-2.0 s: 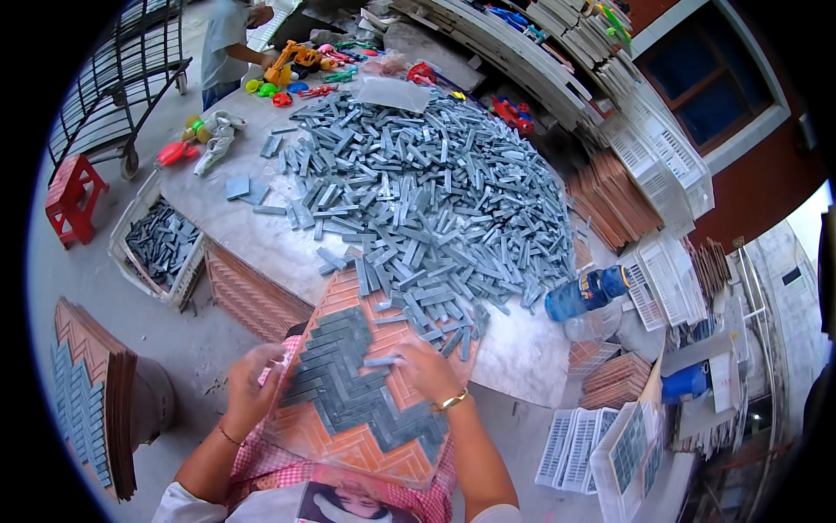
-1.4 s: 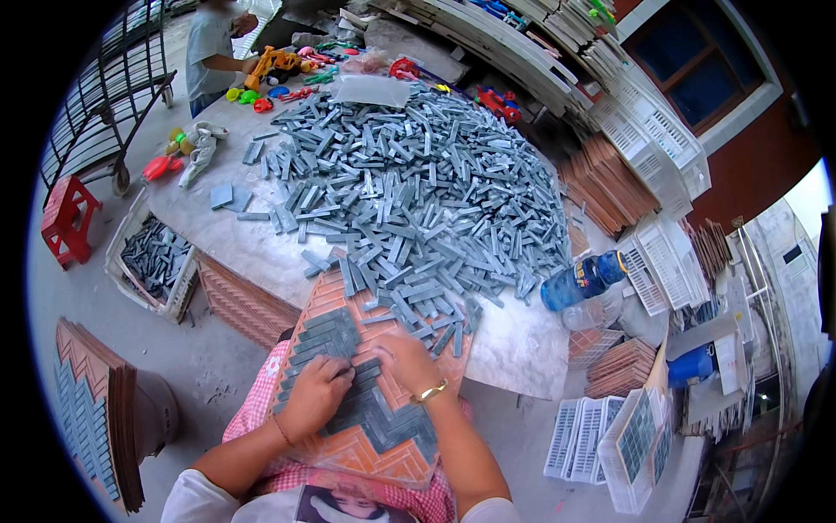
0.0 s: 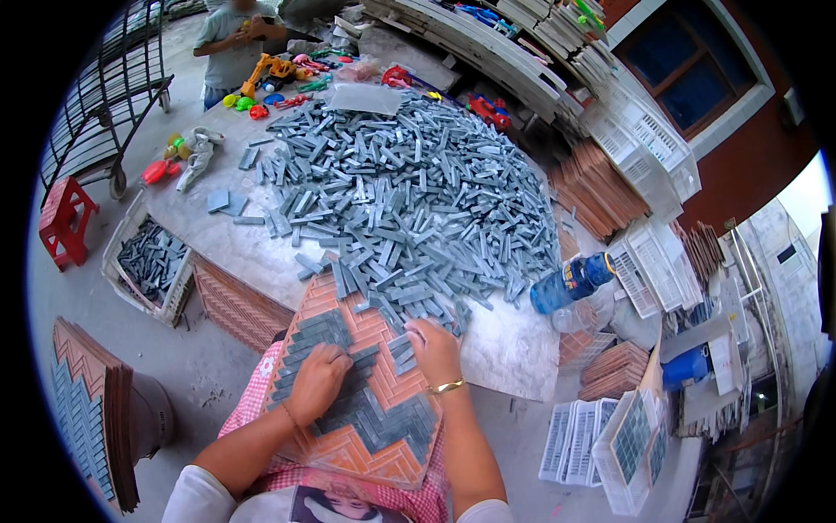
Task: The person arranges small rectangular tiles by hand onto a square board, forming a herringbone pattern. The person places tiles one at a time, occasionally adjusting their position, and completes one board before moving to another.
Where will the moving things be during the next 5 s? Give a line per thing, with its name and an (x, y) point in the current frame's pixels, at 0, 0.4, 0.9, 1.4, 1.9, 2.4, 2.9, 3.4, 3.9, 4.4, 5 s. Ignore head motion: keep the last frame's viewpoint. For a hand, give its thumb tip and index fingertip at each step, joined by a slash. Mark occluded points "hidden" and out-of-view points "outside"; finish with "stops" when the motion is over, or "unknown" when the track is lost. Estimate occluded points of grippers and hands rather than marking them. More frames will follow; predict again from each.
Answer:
grey rectangular tile: (400, 341) (403, 343) (367, 345) (366, 344) (368, 344) (368, 344) (368, 344) (368, 344) hidden hidden hidden
grey rectangular tile: hidden hidden hidden hidden hidden hidden (392, 328) (381, 334) (368, 322) (373, 329) hidden
left hand: (343, 370)/(348, 364) (346, 374)/(352, 366) (345, 379)/(352, 364) (345, 379)/(352, 364) (345, 378)/(352, 365) (348, 371)/(355, 357) (351, 361)/(355, 352) (352, 362)/(357, 353) (355, 338)/(354, 329) (357, 338)/(357, 329) (359, 392)/(363, 386)
right hand: (407, 336)/(407, 325) (415, 345)/(414, 334) (383, 337)/(378, 333) (387, 337)/(384, 333) (386, 342)/(382, 339) (388, 332)/(384, 322) (396, 337)/(406, 330) (398, 328)/(397, 324) (380, 325)/(380, 319) (414, 365)/(416, 354) (408, 364)/(409, 352)

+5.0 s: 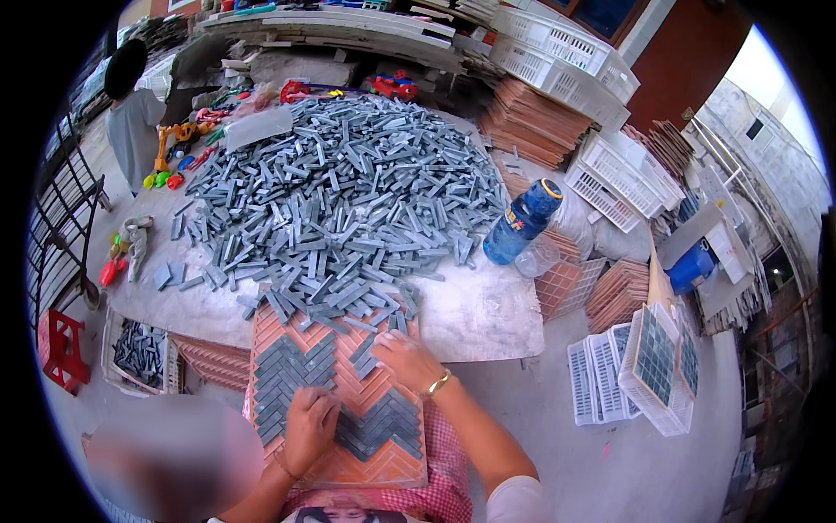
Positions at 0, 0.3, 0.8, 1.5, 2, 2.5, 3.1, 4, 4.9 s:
grey rectangular tile: (366, 367) (348, 388) (345, 402) hidden hidden hidden hidden hidden hidden
grey rectangular tile: (366, 356) (366, 356) (366, 356) (366, 359) (365, 381) (351, 388) (350, 387) hidden hidden
grey rectangular tile: (362, 348) (362, 348) (362, 348) (362, 348) (362, 348) (362, 348) (362, 348) (361, 351) (358, 386)
left hand: (335, 407)/(335, 401) (315, 427)/(316, 422) (325, 410)/(326, 401) (334, 418)/(338, 401) (344, 425)/(344, 403) (312, 417)/(311, 404) (320, 417)/(320, 408) (369, 426)/(361, 390) (360, 416)/(356, 385)
right hand: (379, 364)/(374, 353) (361, 391)/(359, 380) (354, 401)/(358, 398) (382, 362)/(372, 351) (374, 388)/(374, 375) (367, 397)/(368, 386) (367, 392)/(368, 384) (381, 348)/(375, 335) (370, 376)/(369, 365)

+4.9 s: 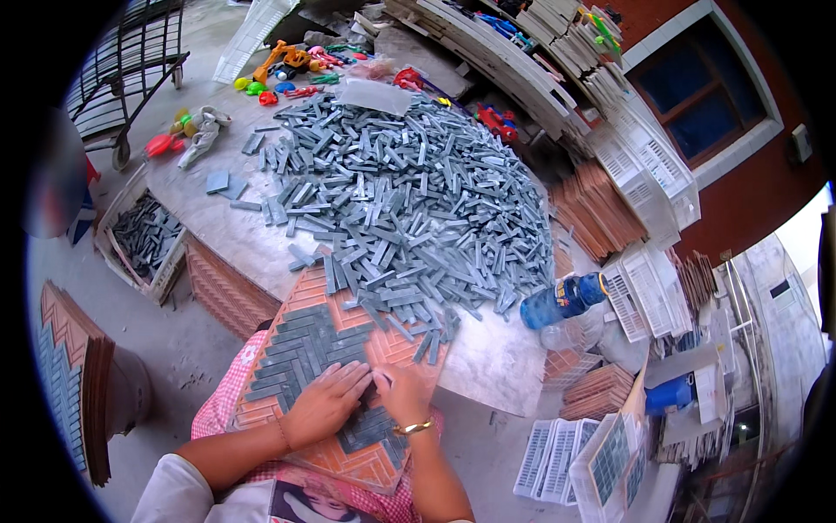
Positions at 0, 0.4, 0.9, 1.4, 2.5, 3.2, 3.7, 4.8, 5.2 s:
grey rectangular tile: (401, 329) (396, 328) (377, 355) (374, 370) hidden hidden hidden hidden hidden
grey rectangular tile: (422, 349) (422, 349) (422, 349) (422, 349) (419, 349) (376, 368) hidden hidden hidden
grey rectangular tile: (434, 349) (434, 349) (434, 349) (434, 349) (434, 349) (434, 349) (434, 349) (435, 350) (398, 389)
left hand: (356, 408)/(366, 378) (364, 416)/(374, 378) (356, 411)/(365, 384) (338, 338)/(342, 329) (184, 239)/(187, 220) (340, 388)/(349, 349) (358, 395)/(365, 356) (366, 390)/(375, 351) (360, 392)/(373, 353)
right hand: (379, 374)/(381, 364) (403, 343)/(408, 330) (379, 370)/(385, 359) (374, 376)/(380, 364) (407, 360)/(418, 356) (374, 371)/(380, 361) (374, 324)/(382, 312) (420, 353)/(433, 350) (409, 388)/(404, 379)

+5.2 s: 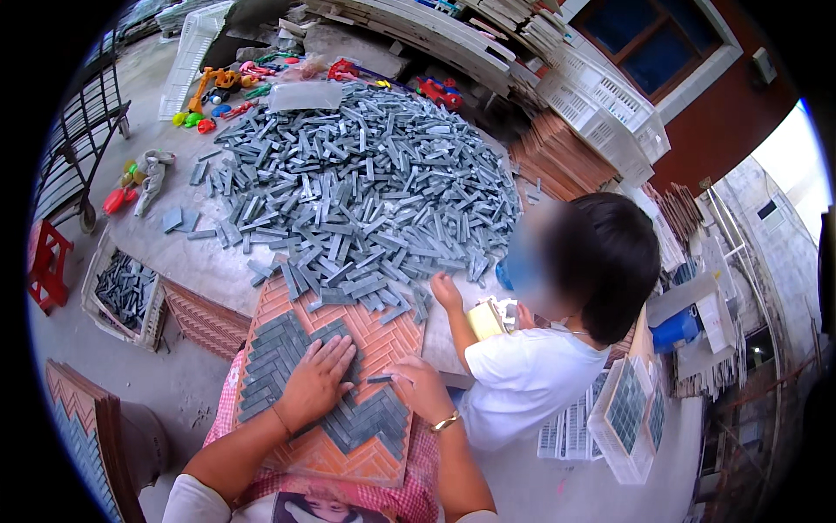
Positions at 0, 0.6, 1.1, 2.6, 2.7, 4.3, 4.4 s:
grey rectangular tile: (393, 314) (393, 314) (392, 313) (373, 376) (372, 375) hidden hidden
left hand: (349, 388)/(351, 347) (350, 427)/(358, 392) (353, 427)/(360, 392) (348, 416)/(354, 388) (350, 415)/(355, 385) (328, 392)/(335, 381) (330, 393)/(338, 381)
right hand: (396, 375)/(389, 367) (375, 382)/(376, 370) (393, 318)/(386, 311) (380, 378)/(375, 364) stops

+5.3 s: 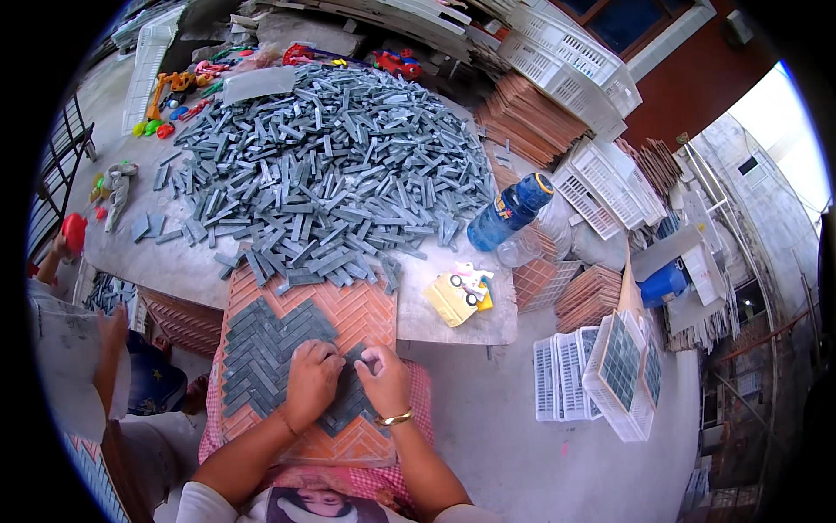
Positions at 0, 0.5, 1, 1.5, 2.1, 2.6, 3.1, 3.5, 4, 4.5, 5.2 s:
grey rectangular tile: hidden hidden (395, 285) (398, 342) (371, 354) (359, 355) hidden hidden hidden hidden hidden
grey rectangular tile: hidden hidden hidden hidden hidden hidden (390, 303) (389, 351) (387, 373) hidden hidden
grey rectangular tile: hidden hidden hidden hidden hidden hidden (394, 279) (394, 279) (394, 279) (395, 278) (388, 329)
left hand: (339, 370)/(342, 361) (319, 389)/(312, 372) (198, 434)/(202, 435) (138, 312)/(141, 304) (294, 394)/(299, 383) (334, 401)/(339, 375) (336, 402)/(341, 374) (337, 402)/(341, 374) (338, 402)/(342, 372) (365, 403)/(369, 364) (365, 404)/(369, 364)
right hand: (358, 365)/(367, 354) (363, 339)/(369, 324) (402, 298)/(403, 295) (412, 345)/(411, 336) (373, 359)/(369, 344) (366, 350)/(370, 333) (396, 316)/(402, 307) (398, 364)/(404, 353) (387, 377)/(390, 369) (385, 290)/(398, 289) (384, 340)/(394, 331)

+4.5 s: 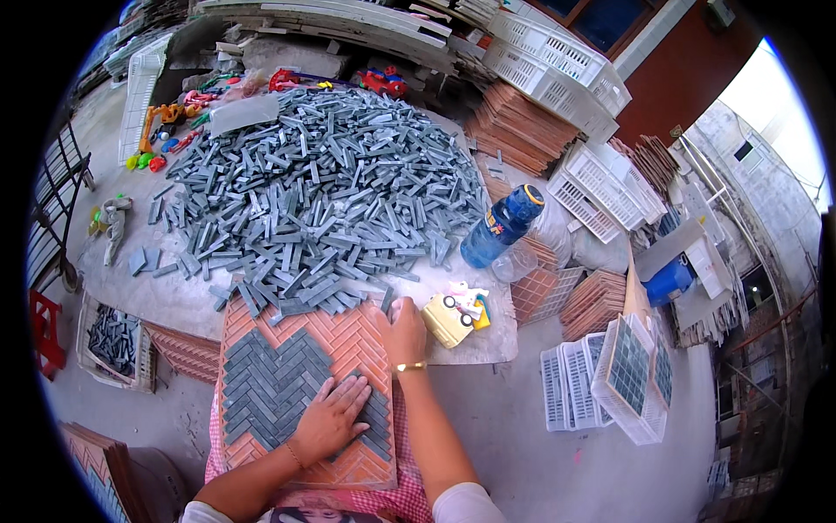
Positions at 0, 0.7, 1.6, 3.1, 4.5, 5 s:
grey rectangular tile: (388, 302) (383, 354) (383, 388) hidden hidden hidden
left hand: (365, 427)/(367, 389) (366, 428)/(367, 389) (363, 427)/(366, 388) (335, 365)/(330, 352) (333, 392)/(333, 383) (346, 376)/(343, 372)
right hand: (380, 314)/(393, 312) (381, 364)/(391, 354) (378, 388)/(381, 379) (387, 376)/(386, 368) (373, 371)/(372, 353) (377, 360)/(377, 353)

